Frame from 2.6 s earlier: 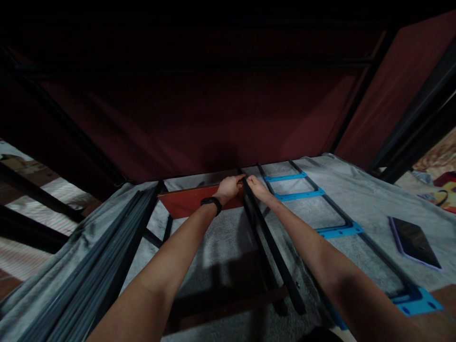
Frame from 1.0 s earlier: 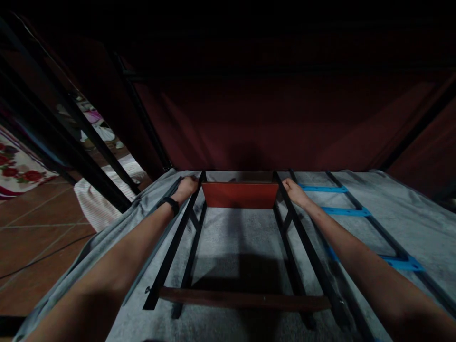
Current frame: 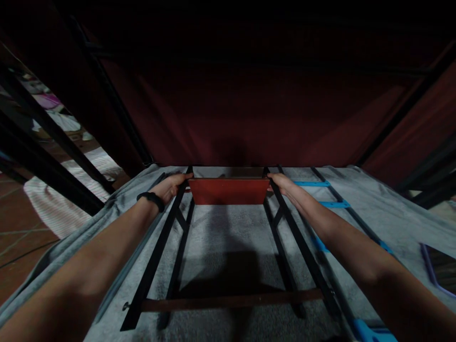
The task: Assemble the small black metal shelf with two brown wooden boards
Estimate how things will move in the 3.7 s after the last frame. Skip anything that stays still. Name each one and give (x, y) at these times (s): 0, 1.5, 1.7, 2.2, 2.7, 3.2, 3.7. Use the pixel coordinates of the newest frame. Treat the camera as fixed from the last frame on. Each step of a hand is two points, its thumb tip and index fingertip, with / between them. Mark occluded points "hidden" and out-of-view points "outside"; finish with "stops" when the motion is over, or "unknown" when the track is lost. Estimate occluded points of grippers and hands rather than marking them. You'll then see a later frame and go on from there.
black metal shelf with two brown wooden boards: (230, 237) (250, 267) (250, 280) (254, 302) (252, 289) (262, 300) (268, 302)
left hand: (197, 174)/(195, 178) (92, 157)/(103, 158) (89, 187)/(99, 181) (81, 220)/(111, 201) (88, 223)/(115, 192) (68, 247)/(86, 192) (70, 264)/(50, 186)
right hand: (265, 174)/(266, 177) (440, 150)/(377, 169) outside/(388, 182) outside/(403, 204) outside/(401, 187) outside/(420, 188) outside/(417, 209)

